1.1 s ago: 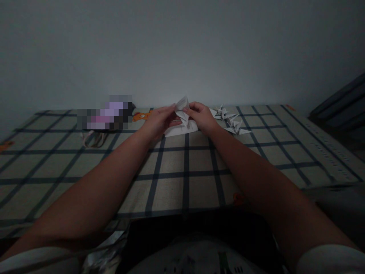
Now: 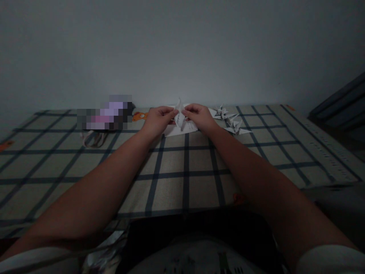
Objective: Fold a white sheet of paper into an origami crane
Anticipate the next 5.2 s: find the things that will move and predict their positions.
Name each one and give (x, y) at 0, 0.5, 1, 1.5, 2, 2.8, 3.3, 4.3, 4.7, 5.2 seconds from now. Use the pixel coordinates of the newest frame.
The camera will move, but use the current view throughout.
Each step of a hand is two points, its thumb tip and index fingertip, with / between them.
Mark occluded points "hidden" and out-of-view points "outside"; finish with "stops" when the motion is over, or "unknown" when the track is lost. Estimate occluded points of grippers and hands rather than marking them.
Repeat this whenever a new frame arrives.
partly folded white paper crane: (180, 116) (181, 119) (182, 121) (183, 121) (182, 121) (182, 113) (181, 115) (183, 114) (184, 109) (185, 106)
left hand: (181, 110)/(179, 114) (183, 112)/(181, 117) (184, 116)/(180, 120) (184, 116)/(181, 121) (184, 114)/(180, 120) (181, 108)/(181, 113) (180, 110)/(179, 112) (182, 113)/(178, 102) (184, 113)/(180, 103) (185, 113)/(183, 105)
right hand: (180, 111)/(183, 112) (182, 107)/(183, 109) (185, 106)/(185, 107) (183, 104)/(185, 110) (185, 104)/(185, 109) (181, 111)/(184, 111) (179, 112)/(183, 113) (181, 110)/(184, 113) (182, 106)/(184, 109) (184, 101)/(187, 105)

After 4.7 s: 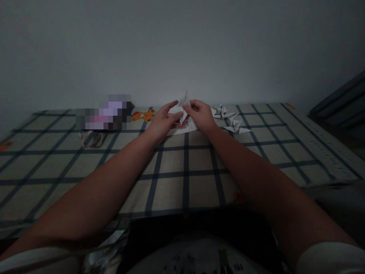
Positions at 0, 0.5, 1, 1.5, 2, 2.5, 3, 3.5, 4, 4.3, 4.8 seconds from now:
partly folded white paper crane: (184, 108) (185, 105) (186, 104) (185, 105) (180, 113) (178, 113) (179, 113) (179, 111) (177, 110) (173, 110) (173, 111)
left hand: (184, 113)/(179, 102) (185, 112)/(182, 104) (184, 114)/(187, 111) (187, 115)/(184, 114) (179, 109)/(177, 106) (178, 109)/(174, 102) (175, 110)/(174, 102) (177, 110)/(174, 102) (178, 111)/(172, 108) (178, 111)/(172, 106) (174, 103)/(171, 109)
right hand: (181, 105)/(184, 109) (184, 100)/(186, 105) (185, 99)/(187, 104) (182, 102)/(186, 107) (179, 110)/(180, 110) (181, 108)/(183, 106) (182, 110)/(183, 107) (183, 107)/(182, 102) (179, 110)/(180, 110) (178, 113)/(180, 116) (176, 112)/(180, 120)

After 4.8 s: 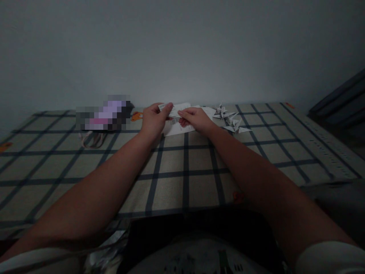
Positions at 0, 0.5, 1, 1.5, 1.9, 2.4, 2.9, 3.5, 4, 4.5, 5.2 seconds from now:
partly folded white paper crane: (173, 111) (174, 108) (177, 106) (178, 112) (176, 112) (175, 112) (180, 114) (180, 112) (175, 117) (174, 118) (179, 117)
left hand: (174, 103)/(171, 109) (176, 103)/(174, 108) (177, 107)/(174, 115) (178, 107)/(178, 112) (176, 105)/(176, 113) (174, 107)/(175, 103) (178, 113)/(179, 106) (180, 112)/(179, 116) (175, 115)/(175, 115) unknown
right hand: (175, 112)/(180, 120) (178, 107)/(181, 114) (176, 115)/(178, 118) (178, 108)/(184, 113) (177, 110)/(183, 109) (179, 114)/(176, 104) (179, 111)/(180, 112) (182, 108)/(184, 100) (178, 117)/(176, 114) (178, 117)/(177, 118) (181, 115)/(181, 117)

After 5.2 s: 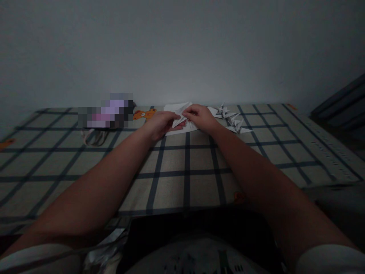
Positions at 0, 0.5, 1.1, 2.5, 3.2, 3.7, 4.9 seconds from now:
partly folded white paper crane: (180, 116) (181, 116) (185, 117) (176, 109) (176, 110) (176, 110) (179, 114)
left hand: (181, 119)/(181, 118) (181, 118)/(182, 119) (183, 117)/(179, 122) (180, 109)/(176, 116) (174, 104)/(170, 112) (178, 107)/(172, 109) (178, 108)/(172, 114)

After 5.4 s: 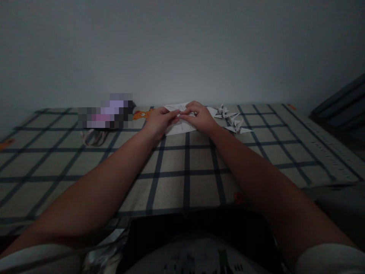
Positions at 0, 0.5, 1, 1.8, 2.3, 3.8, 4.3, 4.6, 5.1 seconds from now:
partly folded white paper crane: (179, 113) (179, 113) (179, 111) (181, 109) (180, 111) (179, 110) (177, 107) stops
left hand: (180, 110)/(174, 115) (180, 114)/(175, 115) (179, 114)/(179, 110) (181, 109)/(179, 110) (181, 109)/(179, 110) (179, 111)/(176, 103) (179, 110)/(175, 99) (178, 106)/(171, 97) (180, 107)/(174, 100)
right hand: (180, 117)/(182, 117) (181, 117)/(181, 117) (180, 116)/(180, 117) (182, 110)/(183, 114) (180, 115)/(180, 115) (178, 116)/(178, 118) (180, 113)/(182, 114) (181, 110)/(181, 109) (180, 108)/(181, 108)

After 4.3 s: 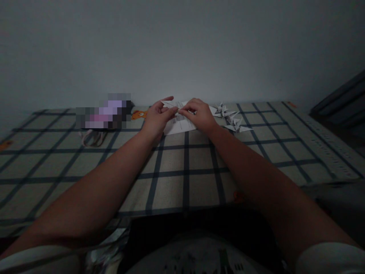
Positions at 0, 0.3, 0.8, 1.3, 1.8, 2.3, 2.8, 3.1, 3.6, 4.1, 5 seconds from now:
left hand: (178, 109)/(173, 98) (176, 105)/(169, 96) (179, 106)/(172, 99) (177, 104)/(171, 110) (176, 105)/(170, 109) (176, 102)/(173, 111) (175, 103)/(167, 113) (174, 102)/(167, 112) (179, 106)/(169, 113) (177, 105)/(169, 112) (164, 94)/(162, 103)
right hand: (179, 112)/(181, 113) (179, 109)/(179, 108) (179, 107)/(180, 107) (179, 108)/(181, 108) (179, 108)/(185, 105) (177, 108)/(181, 112) (178, 104)/(182, 113) (176, 110)/(179, 115) (177, 109)/(180, 115) (176, 111)/(179, 115) (177, 112)/(180, 117)

